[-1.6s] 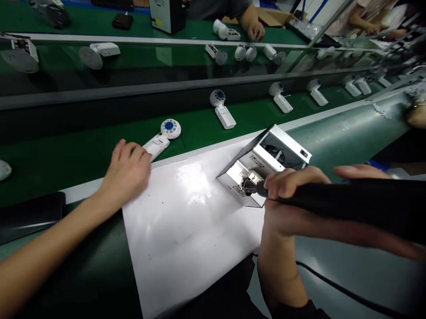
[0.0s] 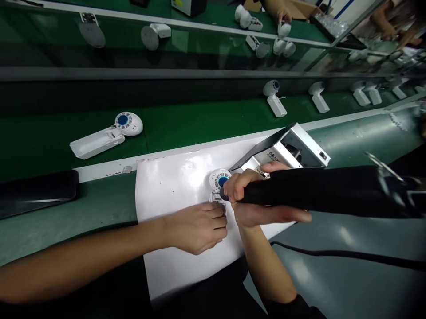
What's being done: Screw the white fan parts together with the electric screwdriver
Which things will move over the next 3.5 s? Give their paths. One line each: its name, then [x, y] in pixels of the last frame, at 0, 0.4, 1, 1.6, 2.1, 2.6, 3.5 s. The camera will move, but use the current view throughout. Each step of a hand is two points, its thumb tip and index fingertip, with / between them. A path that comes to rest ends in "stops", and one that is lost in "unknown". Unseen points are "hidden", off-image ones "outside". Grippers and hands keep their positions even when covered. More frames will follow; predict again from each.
black electric screwdriver: [319, 191] [272, 175] [356, 187] [321, 188] [294, 178] [374, 192] hidden
white handheld fan with blue center: [219, 191] [216, 190] [219, 192] [220, 191] [219, 192] [172, 120] [129, 126]
white handheld fan with blue center: [274, 98] [274, 98] [274, 98] [274, 98] [274, 98] [274, 98] [219, 171]
left hand: [222, 240]/[217, 236] [220, 240]/[215, 239] [217, 239]/[212, 241] [219, 241]/[214, 239] [224, 245]/[216, 235] [158, 137]/[151, 141] [214, 202]/[217, 205]
right hand: [325, 224]/[262, 170] [267, 204]/[233, 169] outside/[354, 157] [327, 211]/[274, 170] [291, 195]/[255, 169] outside/[344, 166] unknown

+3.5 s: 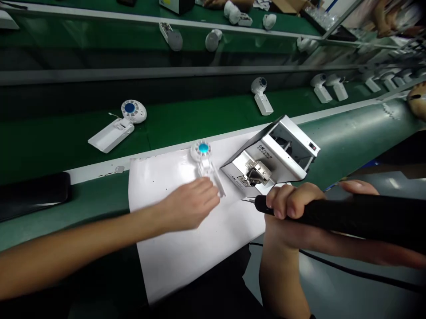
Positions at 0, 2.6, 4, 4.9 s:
white handheld fan with blue center: [206, 165] [210, 183] [63, 147] [63, 147]
white handheld fan with blue center: [262, 96] [262, 96] [170, 105] [217, 190]
left hand: [210, 198]/[212, 201] [216, 228]/[213, 227] [175, 135]/[173, 128] [225, 238]/[216, 233]

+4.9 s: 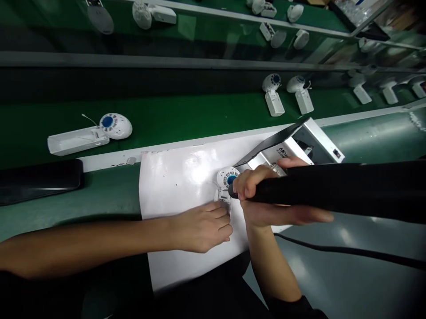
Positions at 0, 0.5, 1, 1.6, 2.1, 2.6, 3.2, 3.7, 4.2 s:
black electric screwdriver: [333, 189] [290, 173] [374, 200] [335, 192] [323, 185] [390, 202] [399, 242] [329, 173] [268, 165]
white handheld fan with blue center: [226, 190] [221, 188] [225, 190] [225, 190] [226, 190] [170, 119] [133, 116] stops
white handheld fan with blue center: [273, 94] [273, 94] [273, 94] [273, 94] [273, 94] [273, 94] [211, 99] [222, 182] [216, 179]
left hand: [230, 238]/[222, 232] [227, 238]/[221, 233] [228, 236]/[218, 234] [228, 237]/[219, 234] [228, 242]/[219, 230] [162, 151]/[160, 148] [214, 127]/[212, 128] [219, 222]/[217, 222] [217, 222]/[220, 223]
right hand: [352, 224]/[285, 164] [282, 205]/[244, 167] outside/[386, 165] [352, 225]/[297, 170] [306, 209]/[268, 174] outside/[360, 165] outside/[396, 202] [314, 198]/[269, 156] [244, 183]/[231, 157]

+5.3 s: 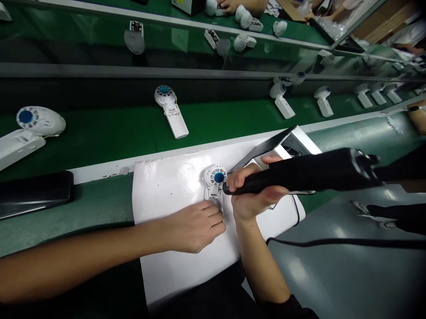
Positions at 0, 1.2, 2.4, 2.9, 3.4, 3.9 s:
black electric screwdriver: [300, 175] outside [325, 203] [257, 177] [397, 213] [325, 196]
white handheld fan with blue center: [215, 188] [132, 112] [144, 128] stops
white handheld fan with blue center: [171, 111] [171, 111] [217, 191] [212, 189] [215, 192] [216, 192]
left hand: [218, 231]/[216, 230] [138, 149]/[136, 136] [221, 237]/[216, 233] stops
right hand: [294, 186]/[265, 162] outside/[408, 213] [309, 232]/[265, 175] [233, 199]/[222, 170] [418, 232]/[356, 179] [312, 213]/[274, 172]

